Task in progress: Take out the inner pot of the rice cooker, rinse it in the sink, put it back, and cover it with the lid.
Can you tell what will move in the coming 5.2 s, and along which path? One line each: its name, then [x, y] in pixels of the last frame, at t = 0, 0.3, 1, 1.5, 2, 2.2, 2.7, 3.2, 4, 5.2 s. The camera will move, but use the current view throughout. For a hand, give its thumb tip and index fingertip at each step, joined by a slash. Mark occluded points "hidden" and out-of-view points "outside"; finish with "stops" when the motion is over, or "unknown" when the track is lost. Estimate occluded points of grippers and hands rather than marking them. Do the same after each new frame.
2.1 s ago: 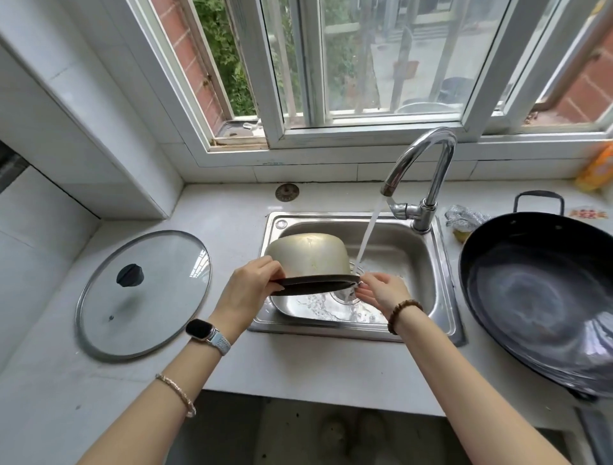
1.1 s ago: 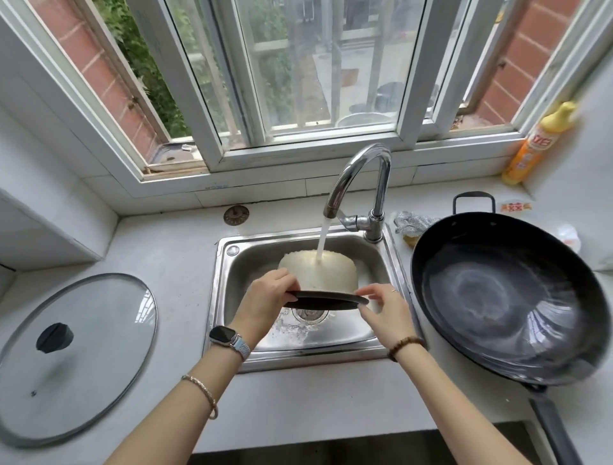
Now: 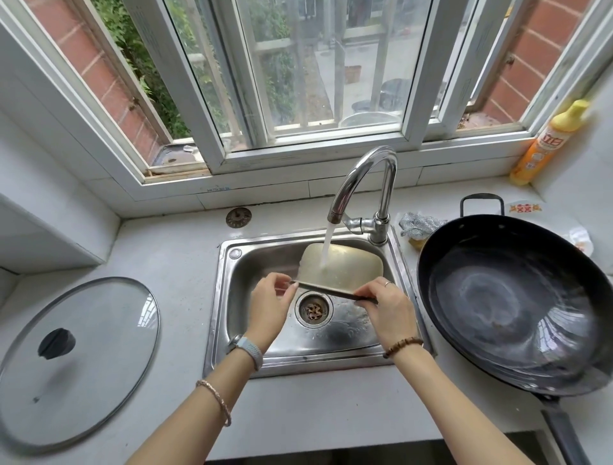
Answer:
gold rice cooker inner pot: [339, 271] [338, 275] [299, 267] [280, 280] [301, 296] [311, 296] [334, 289] [337, 291] [299, 302] [345, 302]
left hand: [295, 283]/[289, 281] [306, 287]/[310, 293] [274, 291]/[271, 290] [254, 305]/[256, 301] [271, 317]/[272, 313] [282, 313]/[284, 312] [307, 298]/[305, 299] [310, 302]/[311, 302] [267, 340]/[249, 330] [315, 318]/[305, 299]
right hand: [356, 303]/[356, 298] [353, 307]/[354, 302] [364, 300]/[363, 289] [347, 306]/[347, 297] [342, 320]/[338, 322] [348, 321]/[347, 326] [371, 322]/[368, 323] [374, 323]/[372, 324] [336, 327]/[340, 321] [371, 349]/[368, 343]

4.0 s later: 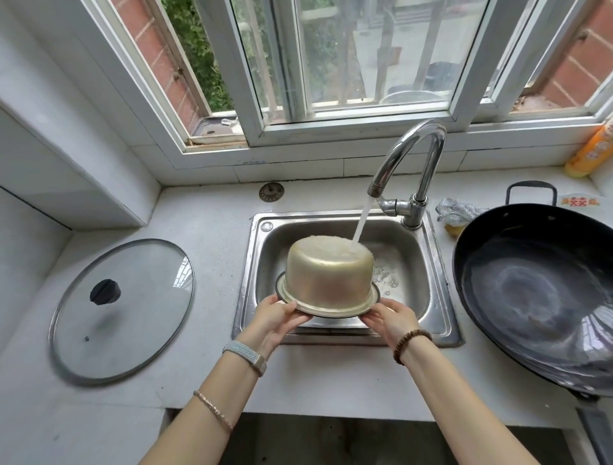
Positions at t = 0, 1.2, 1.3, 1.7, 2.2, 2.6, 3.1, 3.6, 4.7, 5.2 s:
gold rice cooker inner pot: [329, 276] [375, 281] [374, 281] [345, 271] [317, 265] [313, 274] [316, 287] [313, 285] [347, 292] [361, 290]
left hand: [296, 309]/[279, 298] [345, 293]/[335, 274] [345, 292]/[335, 275] [311, 295]/[315, 291] [288, 295]/[293, 292] [279, 321]/[283, 313] [280, 338]/[270, 321] [283, 333]/[278, 316] [308, 324]/[304, 304] [323, 304]/[319, 286]
right hand: [364, 304]/[368, 300] [398, 329]/[396, 323] [398, 328]/[396, 324] [383, 297]/[385, 295] [356, 276]/[358, 277] [348, 291]/[360, 282] [353, 315]/[365, 303] [353, 312]/[365, 299] [378, 336]/[391, 325] [381, 341]/[383, 334]

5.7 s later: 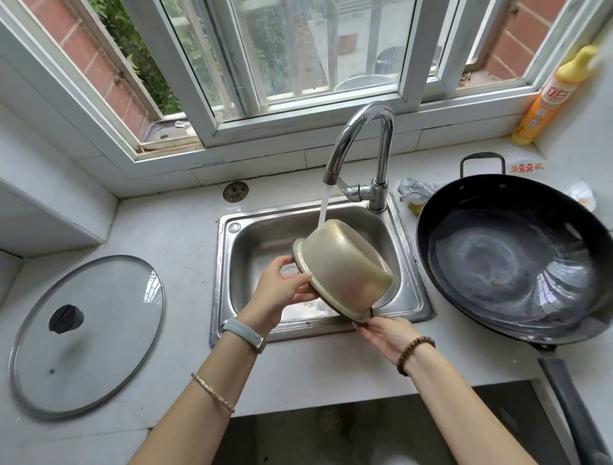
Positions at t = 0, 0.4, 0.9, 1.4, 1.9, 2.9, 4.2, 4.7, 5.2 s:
gold rice cooker inner pot: [343, 270] [300, 277] [241, 259] [224, 240] [225, 248] [265, 262] [344, 280] [351, 253] [340, 243]
left hand: [311, 277]/[300, 262] [263, 298]/[263, 294] [210, 309]/[215, 305] [189, 301]/[211, 293] [204, 305]/[197, 303] [224, 280]/[224, 290] [293, 284]/[292, 293] [310, 283]/[316, 286] [303, 277]/[304, 273]
right hand: [362, 322]/[358, 318] [337, 309]/[337, 306] [290, 259]/[297, 249] [280, 228]/[276, 215] [251, 205]/[253, 197] [339, 287]/[342, 287] [387, 256]/[393, 263] [385, 238]/[394, 227] [371, 238]/[380, 224]

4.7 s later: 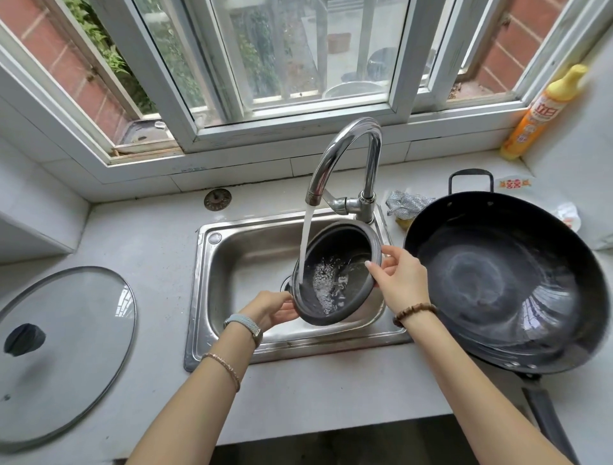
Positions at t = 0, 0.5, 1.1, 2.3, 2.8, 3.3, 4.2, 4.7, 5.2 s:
gold rice cooker inner pot: [335, 272] [324, 260] [278, 254] [294, 260] [276, 270] [263, 291] [287, 309] [314, 307] [337, 280]
left hand: [292, 302]/[298, 305] [285, 294]/[286, 290] [248, 288]/[234, 279] [272, 300]/[257, 298] [251, 303]/[237, 298] [239, 292]/[222, 284] [244, 294]/[236, 296] [264, 310]/[263, 310] [297, 317]/[296, 315]
right hand: [370, 260]/[380, 248] [356, 258]/[366, 244] [329, 241]/[323, 251] [351, 241]/[337, 250] [335, 257]/[320, 270] [323, 290]/[314, 303] [337, 286]/[345, 290] [356, 263]/[362, 271] [360, 232]/[368, 229]

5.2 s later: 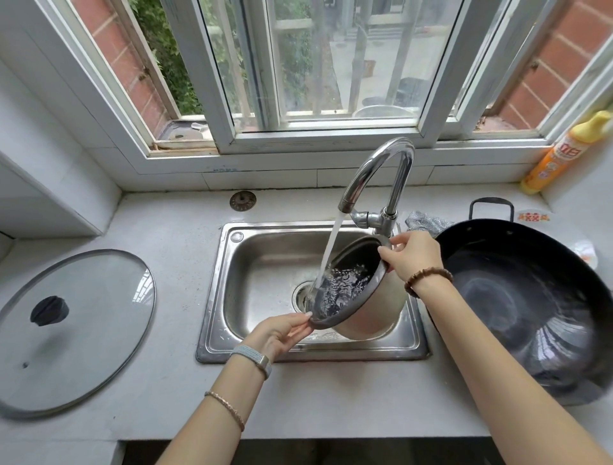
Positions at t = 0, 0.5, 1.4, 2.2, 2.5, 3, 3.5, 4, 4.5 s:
gold rice cooker inner pot: [356, 289] [323, 281] [305, 283] [286, 296] [260, 296] [253, 274] [240, 255] [253, 270] [244, 293]
left hand: [313, 320]/[312, 319] [284, 303]/[273, 295] [262, 298]/[252, 286] [249, 283]/[239, 275] [239, 270]/[230, 263] [247, 262]/[241, 247] [229, 280]/[237, 265] [230, 281]/[219, 263] [232, 291]/[222, 273]
right hand: [384, 245]/[391, 242] [367, 264]/[373, 260] [353, 290]/[353, 293] [336, 307]/[334, 311] [308, 322]/[313, 324] [322, 306]/[316, 300] [323, 303]/[317, 296] [306, 316]/[303, 315] [264, 340]/[271, 344]

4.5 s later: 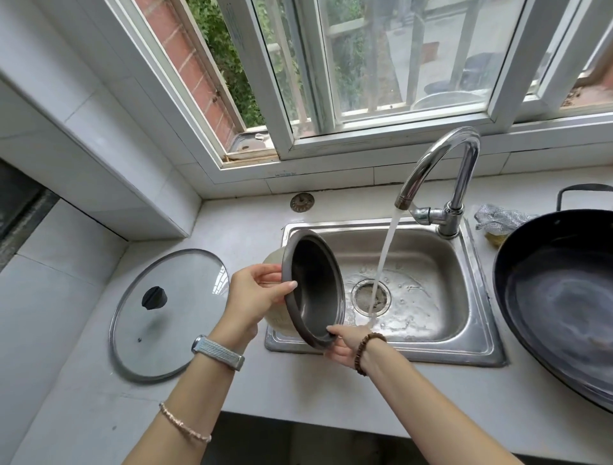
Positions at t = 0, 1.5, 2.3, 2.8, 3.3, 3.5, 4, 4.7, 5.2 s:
gold rice cooker inner pot: [306, 289] [370, 294] stops
chrome faucet lever: [419, 213] [419, 213] [419, 213] [419, 213] [409, 203] [417, 201] [432, 199] [422, 210] [422, 210]
left hand: [295, 286]/[286, 269] [335, 306]/[328, 297] [333, 285]/[327, 272] [330, 287]/[325, 264] [332, 269]/[325, 254] [333, 271]/[331, 251] [342, 272]/[341, 250] [328, 289]/[326, 284] [330, 304]/[324, 297]
right hand: [325, 334]/[332, 338] [421, 320]/[411, 316] [421, 277]/[424, 268] [430, 264]/[430, 240] [413, 221]/[400, 203] [414, 217]/[399, 198] [426, 207]/[414, 197] [420, 276]/[422, 269] [412, 297]/[419, 292]

